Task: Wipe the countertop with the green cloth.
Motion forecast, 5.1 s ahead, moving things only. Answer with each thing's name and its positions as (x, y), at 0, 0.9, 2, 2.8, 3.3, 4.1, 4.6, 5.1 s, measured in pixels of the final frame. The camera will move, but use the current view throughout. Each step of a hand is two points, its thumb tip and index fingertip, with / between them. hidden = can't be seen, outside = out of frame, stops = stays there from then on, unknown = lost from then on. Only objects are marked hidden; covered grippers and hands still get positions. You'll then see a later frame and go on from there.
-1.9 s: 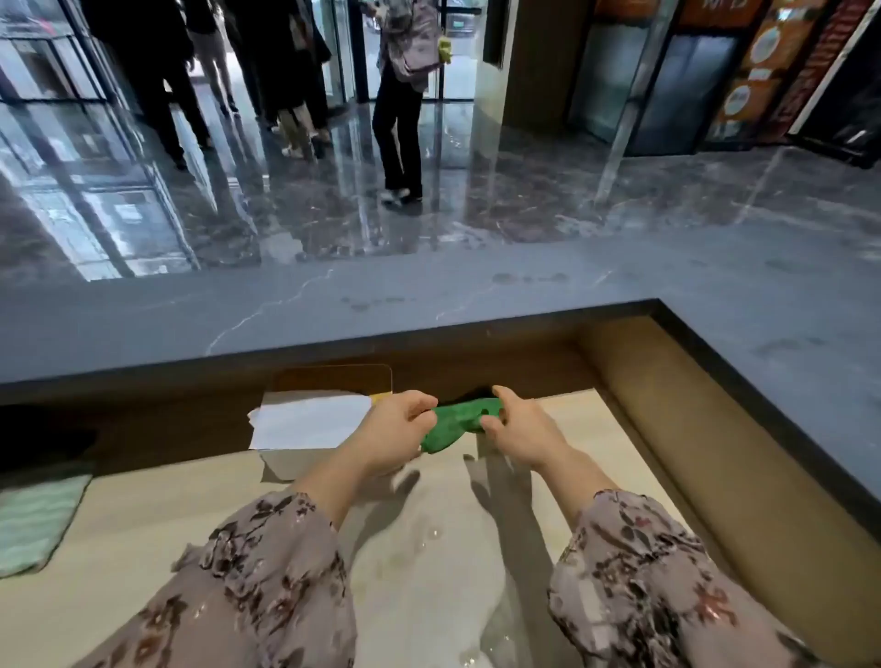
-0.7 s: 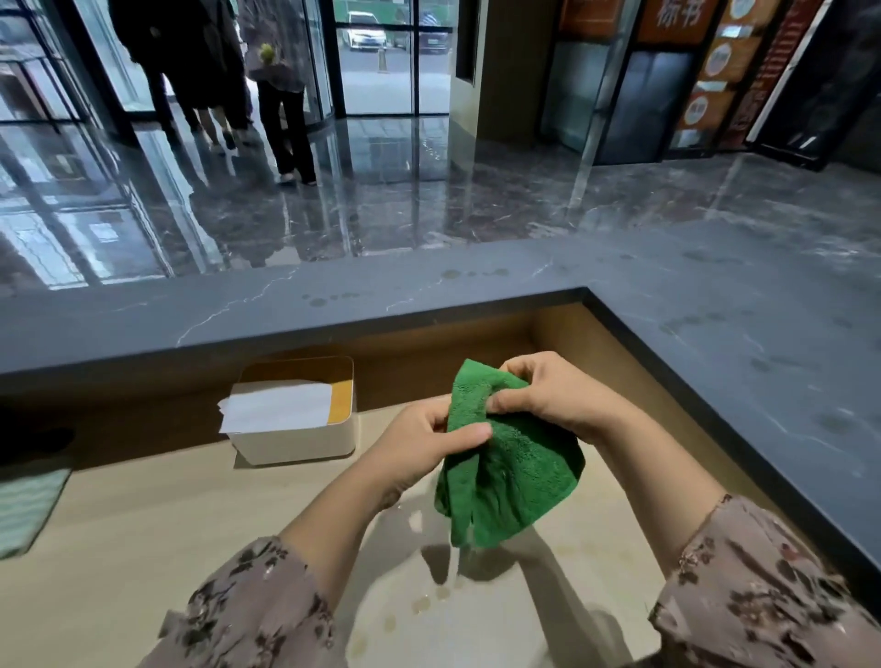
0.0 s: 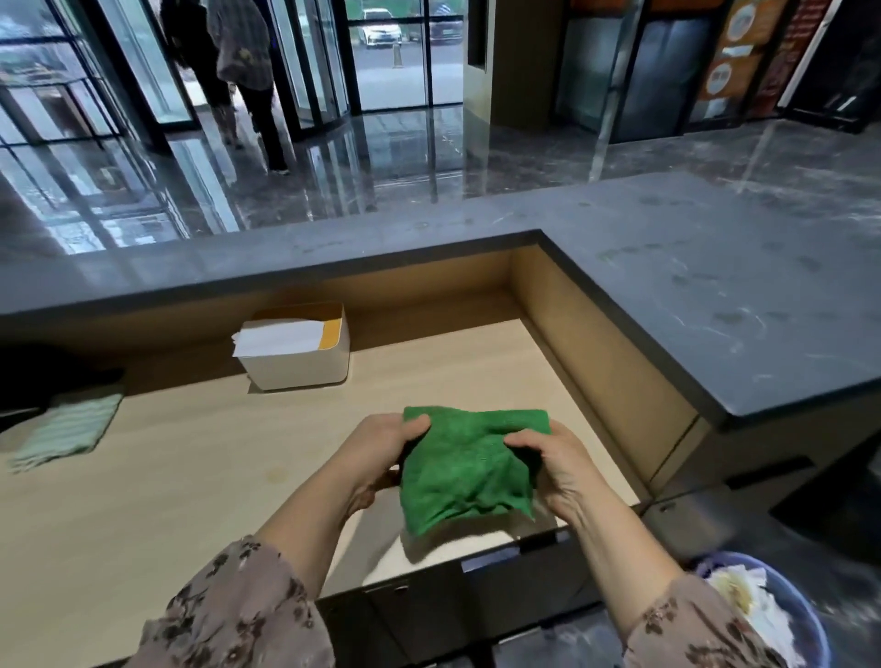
green cloth: (469, 466) (360, 487) (385, 426) (314, 435) (328, 463) (372, 520) (227, 502) (345, 438)
left hand: (430, 419)/(441, 433) (330, 441)/(333, 442) (274, 531)/(259, 443) (272, 524)/(251, 436) (195, 568)/(179, 472) (170, 589)/(169, 503) (142, 543)/(161, 468) (164, 527)/(182, 454)
right hand: (502, 445)/(503, 423) (396, 482)/(405, 483) (351, 429)/(361, 398) (298, 431)/(300, 402) (304, 454)/(326, 419) (337, 509)/(375, 468) (194, 512)/(192, 473) (321, 425)/(345, 396)

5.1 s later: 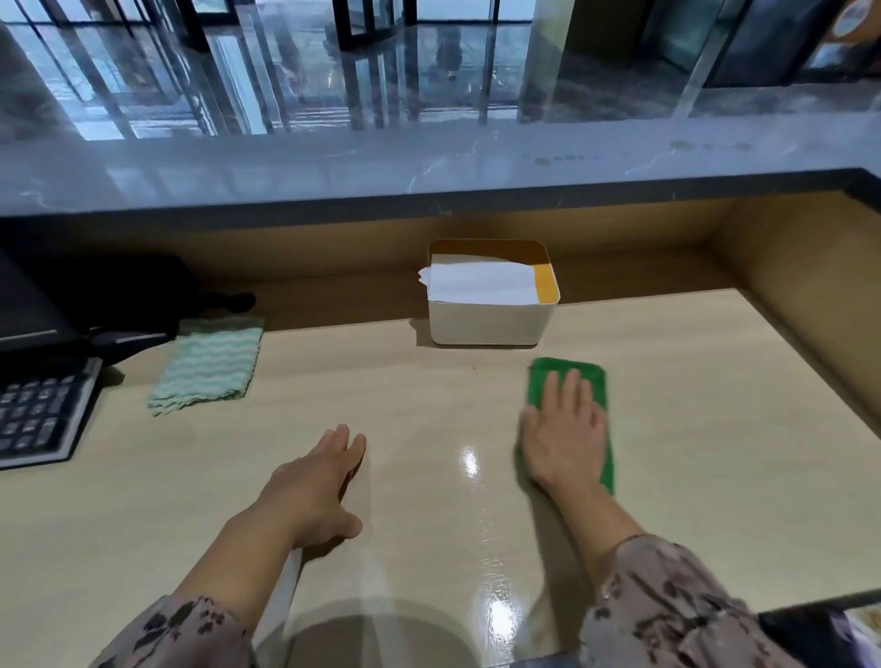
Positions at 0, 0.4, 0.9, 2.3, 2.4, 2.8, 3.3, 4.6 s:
green cloth: (569, 424) (405, 414) (622, 428) (636, 330) (635, 329) (633, 336) (441, 353) (515, 293)
white and yellow tissue box: (491, 293) (491, 293) (491, 293) (496, 289) (496, 288) (431, 304) (322, 332) (367, 314)
left hand: (362, 514)/(365, 419) (361, 517)/(361, 420) (362, 519)/(364, 422) (495, 316)/(462, 289) (495, 319)/(469, 293) (443, 322)/(402, 261) (340, 350)/(270, 272) (381, 331)/(321, 265)
right hand: (536, 403)/(561, 368) (379, 418)/(372, 376) (589, 414)/(608, 379) (619, 322)/(617, 294) (621, 323)/(617, 295) (608, 326)/(617, 297) (409, 348)/(412, 311) (497, 290)/(499, 265)

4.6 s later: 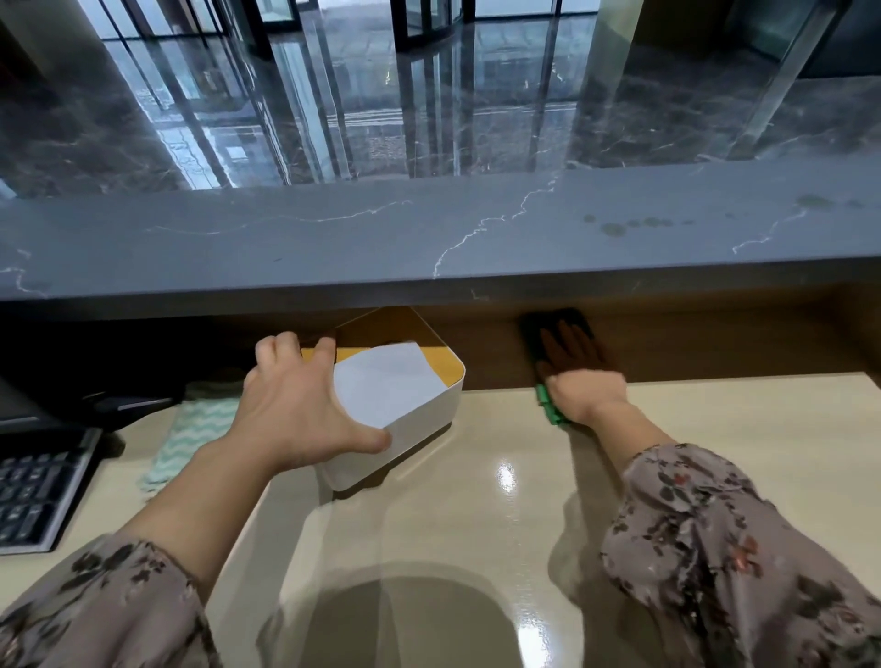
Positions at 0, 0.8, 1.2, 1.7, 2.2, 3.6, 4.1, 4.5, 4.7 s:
green cloth: (564, 364) (569, 484) (762, 480) (624, 554) (763, 543) (694, 367) (791, 388) (695, 432) (829, 422)
white and yellow tissue box: (381, 399) (417, 414) (458, 400) (496, 400) (501, 403) (488, 404) stops
left hand: (392, 436)/(330, 340) (435, 463)/(371, 336) (478, 455)/(424, 332) (514, 448)/(476, 335) (545, 457)/(504, 317) (656, 540)/(628, 416) stops
right hand: (543, 359)/(546, 326) (541, 487)/(532, 436) (720, 455)/(733, 414) (607, 557)/(592, 528) (699, 520)/(723, 466) (667, 365)/(652, 332) (752, 376)/(749, 365) (673, 430)/(657, 386) (802, 410)/(795, 373)

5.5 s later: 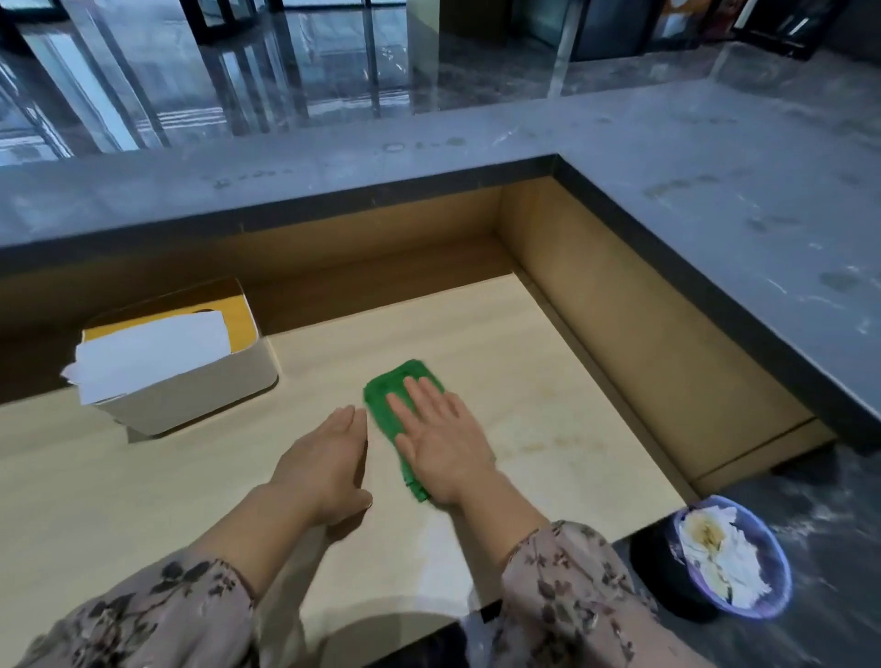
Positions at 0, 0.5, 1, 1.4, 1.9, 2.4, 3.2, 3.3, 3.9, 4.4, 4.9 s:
green cloth: (420, 424) (570, 403) (437, 527) (621, 460) (445, 570) (590, 513) (555, 450) (603, 441) (423, 347) (503, 279) (518, 299)
left hand: (379, 489)/(370, 409) (404, 489)/(398, 444) (365, 544)/(382, 479) (364, 557)/(379, 488) (332, 548)/(360, 493) (348, 569)/(374, 524) (383, 505)/(409, 430) (403, 494)/(424, 419) (399, 422)/(375, 336) (403, 417)/(389, 326) (400, 421)/(389, 333)
right hand: (400, 428)/(393, 386) (538, 397)/(549, 359) (400, 540)/(399, 472) (602, 454)/(606, 413) (402, 577)/(425, 515) (566, 513)/(577, 457) (530, 444)/(536, 399) (578, 430)/(588, 391) (395, 359)/(387, 324) (481, 275)/(488, 259) (497, 298)/(500, 271)

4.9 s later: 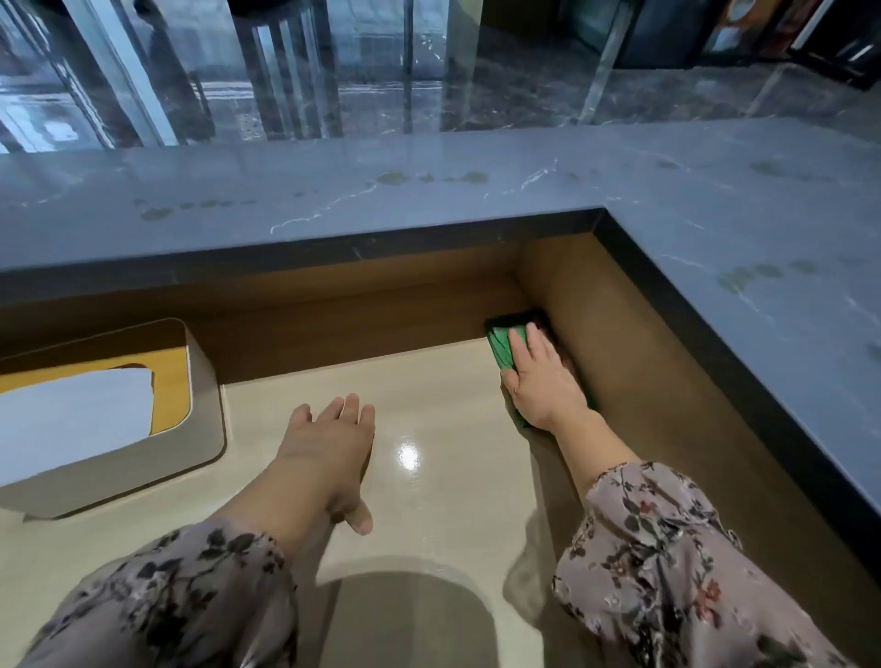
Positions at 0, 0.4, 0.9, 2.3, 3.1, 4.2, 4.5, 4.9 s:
green cloth: (531, 366) (612, 537) (472, 654) (98, 185) (242, 183) (361, 182) (273, 214) (158, 221)
left hand: (367, 522)/(369, 398) (373, 523)/(388, 416) (272, 582)/(311, 460) outside (5, 275)/outside stops
right hand: (506, 363)/(514, 328) (570, 521)/(591, 467) outside/(435, 613) (63, 118)/(76, 77) (197, 158)/(217, 127) (326, 157)/(345, 129) (217, 189)/(250, 147) (105, 194)/(119, 153)

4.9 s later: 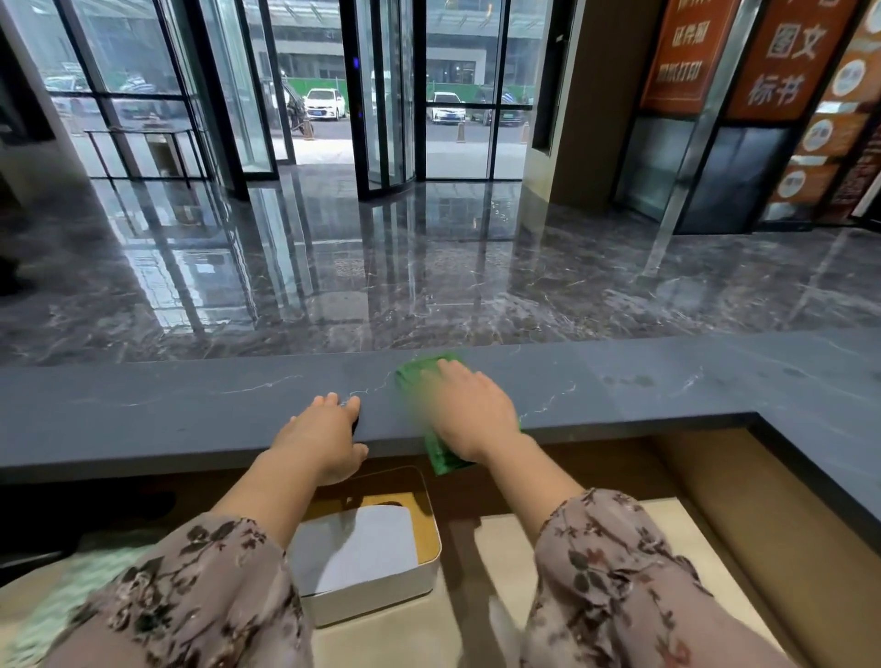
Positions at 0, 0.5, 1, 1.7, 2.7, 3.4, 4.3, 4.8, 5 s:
green cloth: (445, 408) (580, 391) (463, 391) (672, 376) (637, 398) (672, 368) (690, 399) (709, 401) (687, 405)
left hand: (366, 443)/(357, 388) (386, 457)/(361, 396) (421, 449)/(392, 369) (550, 412)/(538, 382) (542, 414)/(537, 380) (543, 413)/(536, 382) (540, 415)/(534, 382) (536, 417)/(535, 382) (503, 422)/(525, 379)
right hand: (427, 393)/(424, 363) (549, 375)/(561, 352) (435, 380)/(437, 350) (643, 363)/(649, 339) (616, 384)/(618, 354) (653, 355)/(658, 333) (683, 392)/(675, 364) (689, 427)/(708, 384) (674, 438)/(685, 387)

